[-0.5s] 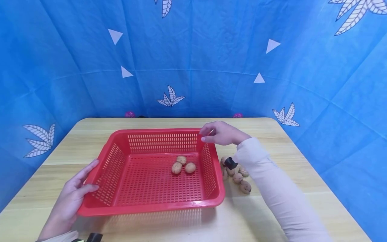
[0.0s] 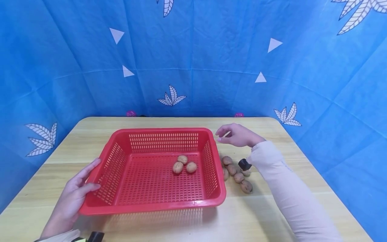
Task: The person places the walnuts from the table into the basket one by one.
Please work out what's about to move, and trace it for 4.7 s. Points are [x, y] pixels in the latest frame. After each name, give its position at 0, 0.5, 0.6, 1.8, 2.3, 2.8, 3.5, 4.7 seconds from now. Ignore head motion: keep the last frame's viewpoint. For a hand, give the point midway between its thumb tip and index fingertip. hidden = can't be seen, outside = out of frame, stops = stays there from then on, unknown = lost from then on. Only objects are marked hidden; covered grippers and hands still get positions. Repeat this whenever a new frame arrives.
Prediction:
light brown walnut: [227, 161] [227, 161] [227, 161] [229, 152] [229, 146] [227, 142] [216, 135] [197, 134]
right hand: [215, 139] [220, 150] [221, 153] [224, 150] [224, 144] [221, 140] [210, 132] [192, 135]

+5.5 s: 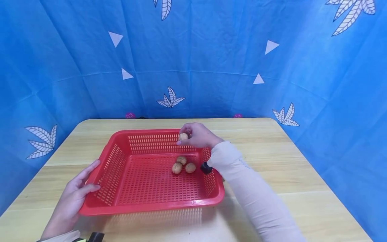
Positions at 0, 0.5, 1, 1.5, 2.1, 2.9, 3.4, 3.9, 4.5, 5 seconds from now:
light brown walnut: [184, 137] [175, 140] [172, 147] [172, 155] [170, 160] stops
right hand: [175, 140] [168, 142] [165, 151] [163, 160] [162, 166] [160, 164] [163, 141] [186, 127] [213, 129] [228, 146]

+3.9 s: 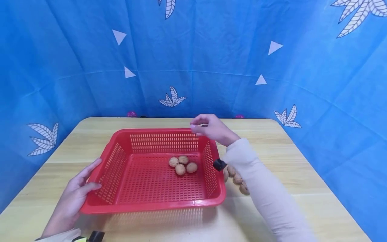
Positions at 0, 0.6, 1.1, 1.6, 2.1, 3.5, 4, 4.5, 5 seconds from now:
light brown walnut: [246, 172] [246, 172] [246, 172] [246, 172] [246, 170] [236, 146] [229, 141] [222, 137] [211, 134]
right hand: [188, 127] [215, 130] [229, 147] [238, 165] [238, 168] [229, 145] [222, 140] [215, 136] [204, 133]

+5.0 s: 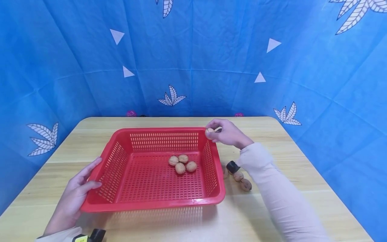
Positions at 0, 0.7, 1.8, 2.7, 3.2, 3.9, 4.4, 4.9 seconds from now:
light brown walnut: [210, 133] [195, 134] [176, 146] [171, 158] [171, 169] [170, 178] [171, 183] [172, 185]
right hand: [203, 132] [188, 133] [169, 146] [163, 162] [165, 173] [163, 183] [164, 187] [165, 191]

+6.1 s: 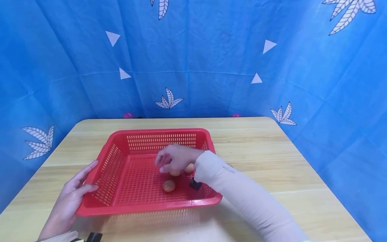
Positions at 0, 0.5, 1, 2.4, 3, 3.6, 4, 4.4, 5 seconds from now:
light brown walnut: hidden hidden [229, 168] [228, 168] [229, 161] [226, 145] [221, 138] [214, 135] [200, 133]
right hand: [155, 172] [168, 146] [197, 136] [221, 168] [223, 159] [220, 142] [215, 135] [208, 131] [193, 131]

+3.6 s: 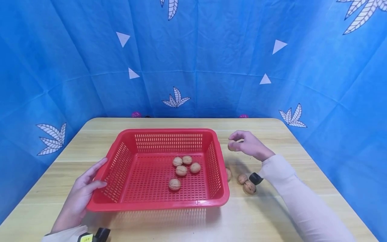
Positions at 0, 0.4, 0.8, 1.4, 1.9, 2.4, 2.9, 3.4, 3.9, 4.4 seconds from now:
light brown walnut: [233, 146] [228, 139] [221, 136] [207, 133] [193, 135] [183, 140] [174, 152] [173, 159] [172, 164] [171, 167]
right hand: [227, 143] [222, 136] [215, 132] [200, 131] [187, 133] [175, 138] [166, 151] [166, 160] [165, 167] [163, 170]

